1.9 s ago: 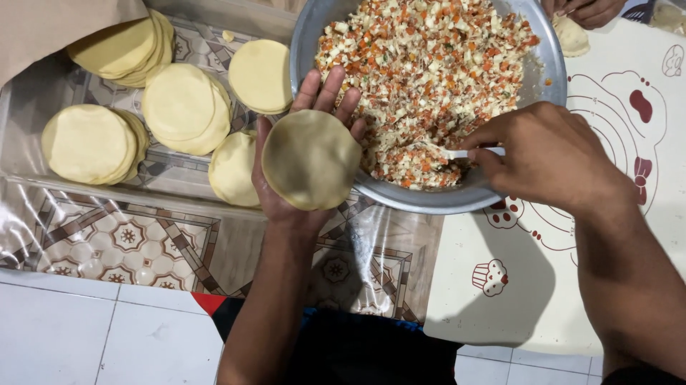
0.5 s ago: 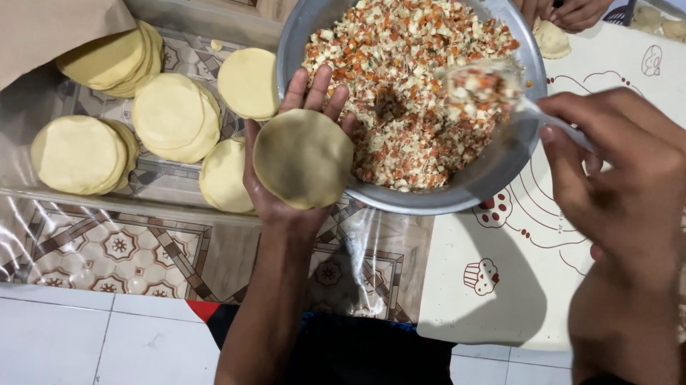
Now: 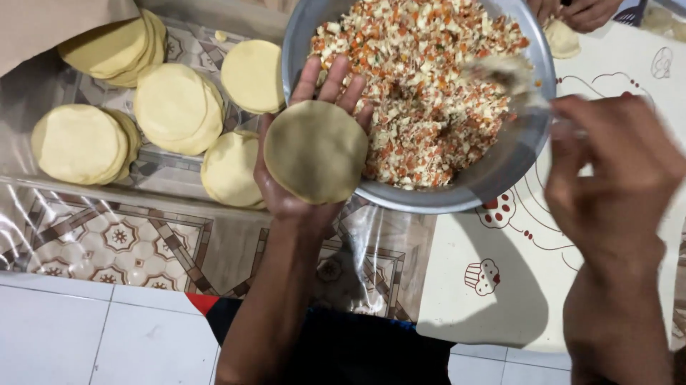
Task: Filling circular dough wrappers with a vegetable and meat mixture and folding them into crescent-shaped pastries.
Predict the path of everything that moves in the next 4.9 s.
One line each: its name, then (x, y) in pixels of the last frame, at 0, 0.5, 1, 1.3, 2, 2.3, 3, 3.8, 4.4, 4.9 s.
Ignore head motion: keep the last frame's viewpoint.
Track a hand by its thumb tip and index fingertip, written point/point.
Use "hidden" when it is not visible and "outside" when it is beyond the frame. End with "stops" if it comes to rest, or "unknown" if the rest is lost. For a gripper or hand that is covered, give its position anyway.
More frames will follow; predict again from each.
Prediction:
round dough wrapper: (315, 152) (333, 155) (345, 164) (348, 164) (342, 153) (337, 156) (324, 153) stops
white plastic spoon: (534, 96) (450, 144) (461, 151) (461, 151) (461, 151) (461, 151) (453, 141) (457, 133) (434, 137) (443, 162)
left hand: (266, 109)/(317, 58) (281, 117)/(335, 57) (302, 115)/(368, 58) (299, 119)/(363, 59) (286, 118)/(345, 61) (281, 118)/(336, 63) (265, 117)/(323, 60) stops
right hand: (567, 115)/(554, 106) (463, 162)/(454, 136) (379, 140)/(387, 127) (374, 143)/(379, 131) (342, 219)/(350, 195) (375, 197)/(352, 204) (465, 153)/(467, 125) (499, 158)/(466, 134) (475, 146)/(440, 144) (453, 167)/(442, 162)

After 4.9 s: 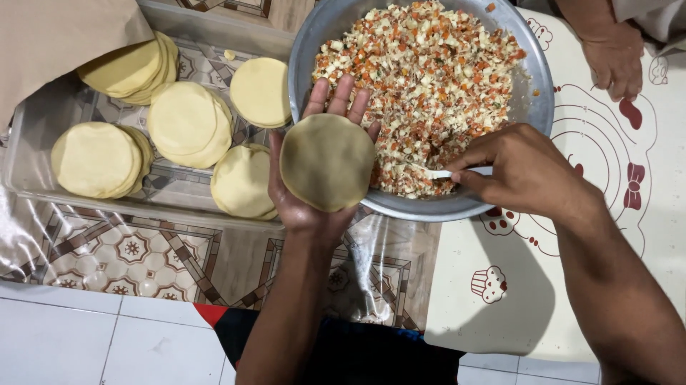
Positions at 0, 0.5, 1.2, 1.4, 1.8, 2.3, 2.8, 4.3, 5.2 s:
round dough wrapper: (328, 163) (329, 162) (383, 165) (378, 166) (371, 169) (367, 172) (362, 167) (361, 174) (334, 165)
white plastic spoon: (445, 173) (468, 163) (434, 164) (425, 175) (408, 177) (419, 174) (413, 207) (466, 179) (460, 148)
left hand: (271, 131)/(325, 79) (272, 129)/(323, 79) (332, 124)/(388, 72) (325, 126)/(377, 73) (316, 128)/(366, 75) (313, 131)/(368, 77) (302, 138)/(349, 78) (309, 146)/(357, 86) (280, 132)/(321, 85)
right hand: (456, 178)/(444, 173) (484, 166)/(476, 160) (462, 173)/(450, 172) (471, 186)/(446, 181) (455, 193)/(432, 186) (456, 192)/(446, 182) (449, 221)/(441, 210) (488, 191)/(480, 174) (483, 150)/(464, 150)

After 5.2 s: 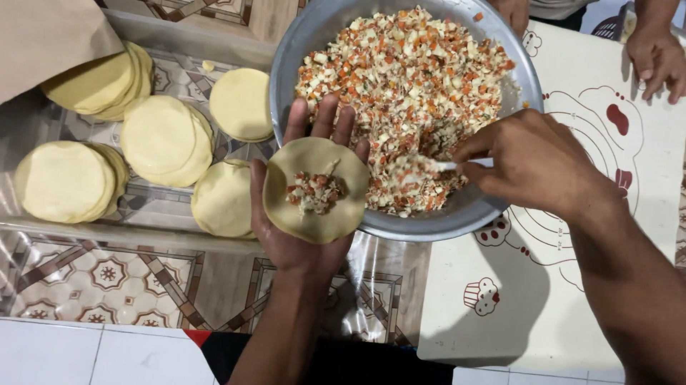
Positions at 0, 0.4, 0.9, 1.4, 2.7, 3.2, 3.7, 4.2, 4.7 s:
round dough wrapper: (316, 189) (313, 191) (316, 189) (346, 194) (327, 195) (326, 186) (333, 188) (331, 188) (356, 182)
white plastic spoon: (448, 166) (434, 182) (470, 172) (416, 204) (481, 166) (453, 169) (448, 175) (450, 181) (500, 187)
left hand: (255, 158)/(300, 103) (251, 161)/(298, 103) (252, 162)/(300, 105) (286, 173)/(330, 103) (266, 165)/(313, 103) (267, 162)/(313, 100) (274, 161)/(319, 100) (275, 162)/(316, 103) (296, 151)/(343, 90)
right hand: (472, 165)/(452, 165) (445, 186)/(434, 180) (492, 181)/(481, 165) (465, 216)/(440, 209) (506, 177)/(499, 155) (481, 174)/(459, 170) (468, 179)/(453, 169) (471, 183)/(454, 175) (522, 193)/(512, 182)

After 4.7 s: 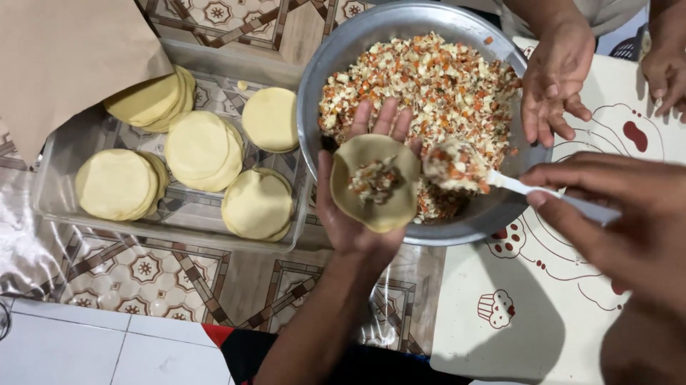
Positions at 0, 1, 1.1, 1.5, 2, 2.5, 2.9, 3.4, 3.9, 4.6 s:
round dough wrapper: (375, 182) (379, 179) (381, 176) (384, 180) (383, 181) (384, 179) (384, 181) (381, 183) (377, 189) (343, 214)
white plastic spoon: (508, 183) (447, 207) (392, 198) (398, 202) (382, 188) (391, 206) (463, 207) (480, 157) (374, 46) (374, 46)
left hand: (323, 151)/(365, 100) (326, 146)/(369, 91) (325, 145)/(373, 88) (330, 149)/(388, 95) (325, 147)/(387, 90) (327, 147)/(388, 88) (330, 149)/(388, 93) (327, 149)/(378, 94) (320, 156)/(374, 96) (283, 178)/(343, 111)
right hand: (531, 192)/(521, 182) (513, 219)/(509, 210) (480, 212)/(458, 201) (498, 224)/(474, 215) (480, 196)/(452, 186) (482, 214)/(458, 202) (507, 214)/(507, 201) (512, 175)/(483, 156) (450, 213)/(464, 215) (340, 282)/(345, 279)

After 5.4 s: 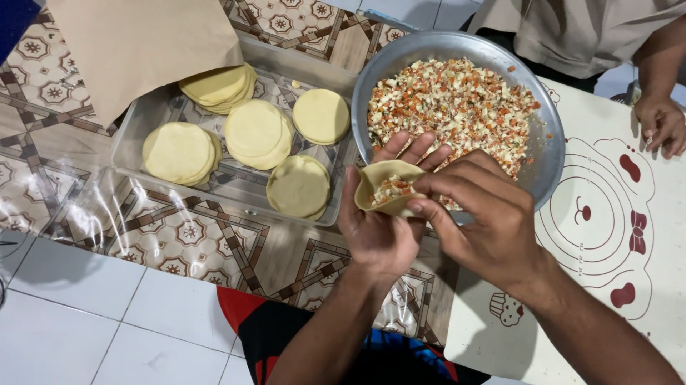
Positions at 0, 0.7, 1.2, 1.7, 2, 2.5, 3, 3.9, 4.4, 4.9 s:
round dough wrapper: (391, 188) (395, 190) (394, 190) (395, 190) (396, 186) (396, 184) (402, 199) (436, 213) (434, 182) (436, 163)
left hand: (349, 168)/(404, 135) (419, 193)/(418, 143) (413, 190)/(418, 152) (415, 187)/(420, 150) (413, 182)/(418, 146) (413, 180)/(418, 142) (341, 168)/(407, 132) (378, 165)/(457, 143) (412, 146)/(445, 119) (408, 126)/(452, 105)
right hand: (412, 198)/(418, 188) (424, 179)/(429, 173) (421, 177)/(433, 173) (424, 176)/(423, 172) (425, 175)/(429, 172) (429, 182)/(439, 178) (401, 238)/(410, 230) (469, 184)/(471, 180) (523, 179)/(531, 181) (520, 179)/(531, 179)

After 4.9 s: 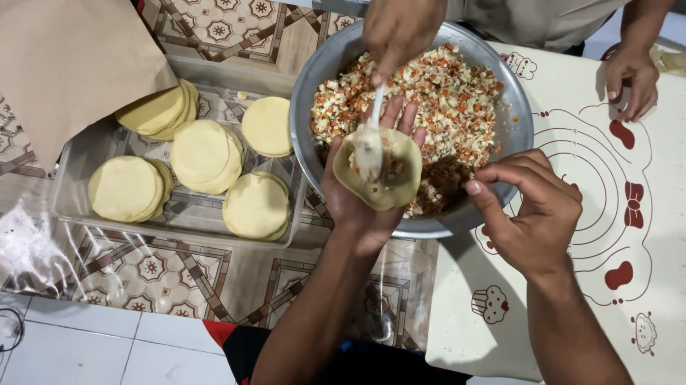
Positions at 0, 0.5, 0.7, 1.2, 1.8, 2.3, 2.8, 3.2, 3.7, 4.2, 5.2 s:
round dough wrapper: (377, 169) (376, 174) (376, 176) (377, 177) (375, 178) (361, 187) (347, 196) (342, 202) (339, 211) (336, 209) (332, 211)
left hand: (335, 135)/(390, 100) (337, 138)/(378, 103) (336, 137)/(388, 101) (341, 142)/(375, 115) (337, 141)/(382, 104) (324, 154)/(367, 115) (307, 170)/(352, 143) (293, 177)/(357, 158) (369, 231)/(368, 192) (367, 229)/(368, 173) (362, 234)/(367, 163)
right hand: (468, 178)/(479, 177) (466, 182)/(475, 179) (465, 184)/(474, 182) (461, 189)/(470, 189) (402, 230)/(390, 225) (358, 244)/(361, 242) (368, 242)/(356, 233) (372, 223)/(363, 225) (378, 223)/(381, 228) (372, 215)/(374, 201) (378, 227)/(371, 221)

